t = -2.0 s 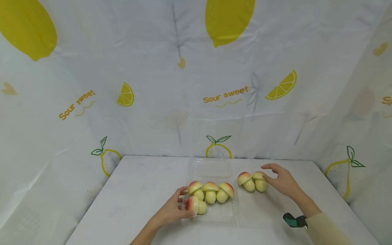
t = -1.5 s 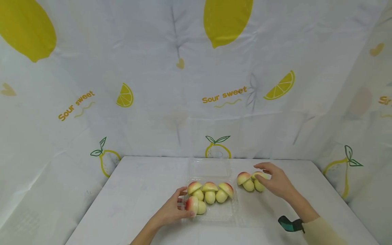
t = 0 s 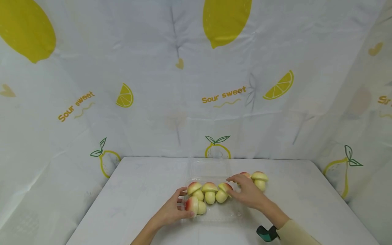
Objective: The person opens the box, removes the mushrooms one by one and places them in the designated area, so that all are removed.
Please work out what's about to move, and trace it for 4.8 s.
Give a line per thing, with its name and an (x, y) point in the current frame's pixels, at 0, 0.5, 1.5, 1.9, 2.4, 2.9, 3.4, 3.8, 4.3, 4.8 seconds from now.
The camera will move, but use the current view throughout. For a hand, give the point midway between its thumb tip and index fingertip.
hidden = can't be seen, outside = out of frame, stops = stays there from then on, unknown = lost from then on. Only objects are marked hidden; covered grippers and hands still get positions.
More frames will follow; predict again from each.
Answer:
pale yellow mushroom with red-tipped cap: (223, 192) (223, 192) (224, 192) (226, 193) (230, 188) (241, 187) (256, 190) (268, 186) (276, 183) (276, 183)
right hand: (232, 187) (228, 188) (228, 189) (230, 189) (234, 184) (246, 184) (262, 184) (274, 181) (281, 178) (282, 179)

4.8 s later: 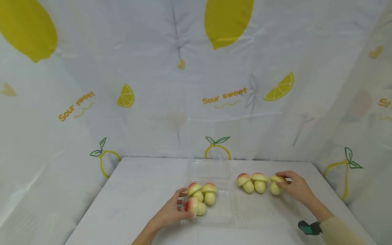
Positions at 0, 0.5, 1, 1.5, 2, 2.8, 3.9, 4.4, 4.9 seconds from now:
right hand: (282, 180) (280, 181) (283, 181) (277, 178) (263, 179) (243, 182) (221, 185) (215, 186) (212, 189)

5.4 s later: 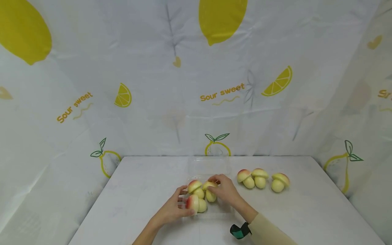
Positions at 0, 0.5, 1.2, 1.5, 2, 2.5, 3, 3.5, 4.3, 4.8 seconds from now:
pale yellow mushroom with red-tipped cap: (211, 191) (214, 192) (224, 191) (230, 191) (243, 189) (251, 192) (253, 197) stops
right hand: (212, 187) (217, 186) (227, 185) (233, 185) (247, 183) (255, 184) (256, 191) (257, 191) (246, 186) (231, 184)

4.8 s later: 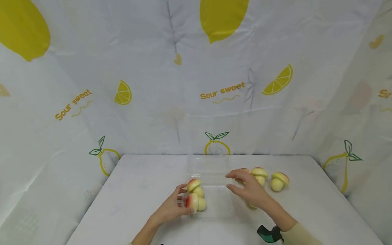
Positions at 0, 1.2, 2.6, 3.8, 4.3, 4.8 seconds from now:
pale yellow mushroom with red-tipped cap: (196, 203) (196, 203) (196, 204) (197, 203) (199, 200) (205, 199)
right hand: (231, 183) (203, 195) (199, 202) (197, 201) (201, 198) (207, 195)

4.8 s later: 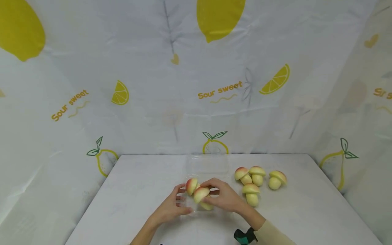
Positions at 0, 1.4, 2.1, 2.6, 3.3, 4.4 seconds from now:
pale yellow mushroom with red-tipped cap: (203, 198) (238, 192) (254, 184) (264, 184) (270, 192) (267, 195)
right hand: (205, 194) (242, 189) (261, 181) (271, 180) (275, 186) (274, 190)

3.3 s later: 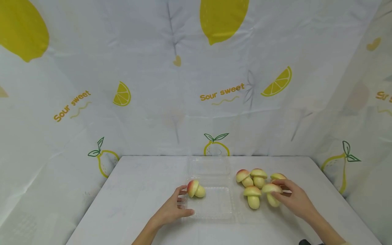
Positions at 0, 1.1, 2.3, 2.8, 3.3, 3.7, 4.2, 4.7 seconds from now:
right hand: (277, 188) (276, 192) (252, 181) (236, 180) (219, 180) (210, 181) (204, 186) (198, 190)

